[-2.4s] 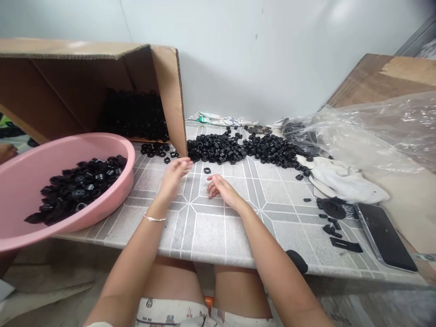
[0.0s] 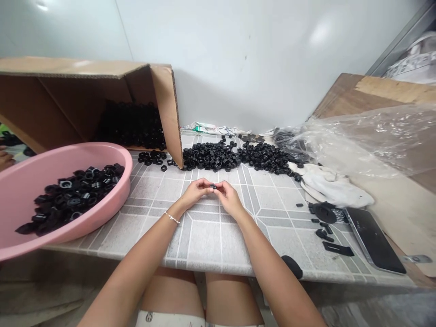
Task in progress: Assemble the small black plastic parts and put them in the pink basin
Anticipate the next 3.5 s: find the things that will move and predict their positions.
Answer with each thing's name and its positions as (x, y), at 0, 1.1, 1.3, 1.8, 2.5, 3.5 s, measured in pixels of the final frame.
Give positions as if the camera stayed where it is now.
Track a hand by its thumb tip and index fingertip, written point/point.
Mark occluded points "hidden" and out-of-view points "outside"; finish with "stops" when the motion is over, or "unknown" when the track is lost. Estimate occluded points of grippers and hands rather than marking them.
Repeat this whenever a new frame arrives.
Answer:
left hand: (215, 189)/(210, 187) (214, 181)/(214, 186) (216, 182)/(214, 187) (210, 177)/(212, 181) (210, 177)/(212, 181) (218, 182)/(216, 189)
right hand: (214, 189)/(215, 187) (216, 183)/(214, 180) (216, 184)/(218, 183) (220, 181)/(217, 179) (221, 181)/(218, 182) (217, 185)/(218, 189)

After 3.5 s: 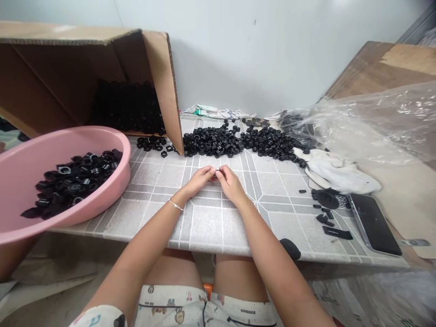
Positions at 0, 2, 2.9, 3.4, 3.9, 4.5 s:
small black plastic piece: hidden hidden (228, 156) (224, 176) (217, 176) (220, 176)
left hand: (218, 169)/(217, 176) (217, 182)/(223, 178) (214, 182)/(218, 171) (219, 178)/(223, 178) (214, 174)/(217, 176) (219, 180)/(222, 172)
right hand: (218, 172)/(219, 177) (264, 158)/(263, 155) (228, 159)/(226, 157) (220, 178)/(220, 177) (217, 176)/(217, 175) (221, 173)/(220, 172)

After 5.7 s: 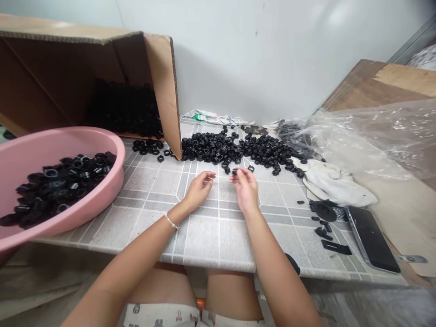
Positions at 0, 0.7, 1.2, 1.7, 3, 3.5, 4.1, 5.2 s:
small black plastic piece: (234, 172) (223, 170) (222, 170) (222, 168) (218, 182) (217, 184) (221, 180) (218, 178)
left hand: (212, 183)/(216, 177) (215, 192)/(221, 188) (211, 189)/(216, 186) (210, 188)/(215, 183) (218, 188)/(218, 179) (218, 188)/(220, 182) (218, 184)/(221, 175) (217, 182)/(214, 175)
right hand: (233, 172)/(233, 171) (222, 173)/(220, 170) (221, 173)/(219, 170) (219, 171)/(217, 169) (218, 185)/(220, 183) (217, 186)/(220, 187) (226, 176)/(219, 185) (221, 181)/(222, 180)

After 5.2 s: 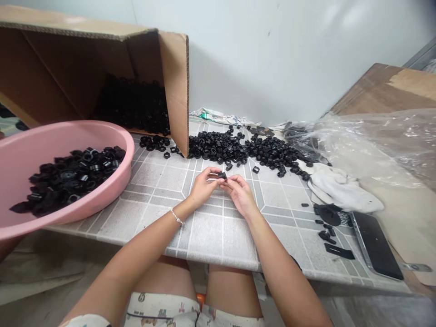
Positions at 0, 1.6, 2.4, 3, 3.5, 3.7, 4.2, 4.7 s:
small black plastic ring part: (222, 175) (227, 181) (225, 180) (145, 133) (132, 139) (155, 157) hidden hidden
small black plastic ring part: (255, 169) (255, 169) (255, 169) (255, 169) (255, 169) (254, 167) (232, 169) (245, 164)
left hand: (223, 180)/(220, 173) (229, 186)/(228, 178) (227, 185)/(228, 178) (154, 145)/(142, 135) (187, 154)/(190, 146) (214, 178)/(222, 176) (168, 165)/(171, 157) (131, 143)/(138, 137)
right hand: (228, 180)/(228, 178) (231, 178)/(228, 189) (227, 179)/(227, 189) (239, 170)/(231, 179) (246, 173)/(245, 171) (249, 168)/(252, 159) (232, 172)/(232, 167) (242, 167)/(243, 163)

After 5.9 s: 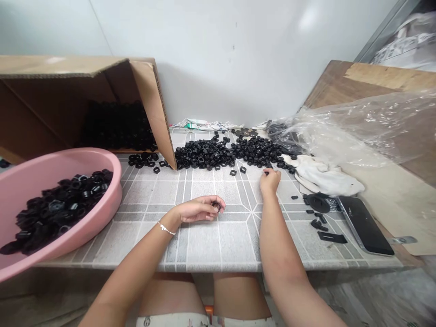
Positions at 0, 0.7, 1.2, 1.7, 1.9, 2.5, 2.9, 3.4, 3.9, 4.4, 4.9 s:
small black plastic ring part: (216, 206) (208, 193) (208, 191) (213, 190) (210, 192) (213, 190) (208, 185) (212, 189) stops
thin black plastic insert: (266, 172) (215, 184) (212, 188) (215, 188) (213, 189) (216, 189) (211, 184) (214, 187) stops
left hand: (220, 213)/(225, 208) (212, 190)/(213, 190) (210, 189)/(209, 190) (215, 191)/(213, 187) (213, 191)/(210, 190) (215, 191)/(211, 190) (209, 187)/(205, 185) (212, 189)/(209, 188) (211, 188)/(209, 190) (209, 185)/(212, 186) (210, 185)/(214, 190)
right hand: (262, 173)/(261, 170) (213, 187)/(215, 182) (212, 191)/(210, 187) (219, 184)/(216, 182) (214, 191)/(213, 187) (223, 181)/(216, 185) (223, 182)/(216, 185) (216, 188)/(214, 182) (213, 191)/(213, 187) (211, 191)/(211, 183) (211, 192)/(213, 191)

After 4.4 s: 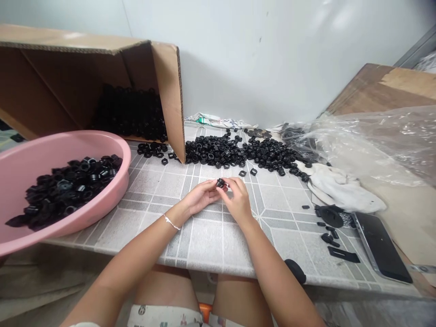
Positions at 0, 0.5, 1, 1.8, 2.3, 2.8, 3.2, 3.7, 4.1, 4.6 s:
left hand: (218, 181)/(221, 183) (220, 181)/(223, 188) (218, 179)/(216, 185) (215, 178)/(215, 178) (215, 179)/(214, 178) (220, 182)/(218, 187) (225, 191)/(225, 187) (224, 184)/(222, 198) (225, 190)/(222, 198) (222, 194)/(222, 190)
right hand: (219, 188)/(220, 179) (220, 188)/(221, 188) (219, 189)/(221, 177) (224, 187)/(224, 178) (233, 181)/(226, 186) (220, 188)/(219, 190) (228, 183)/(224, 194) stops

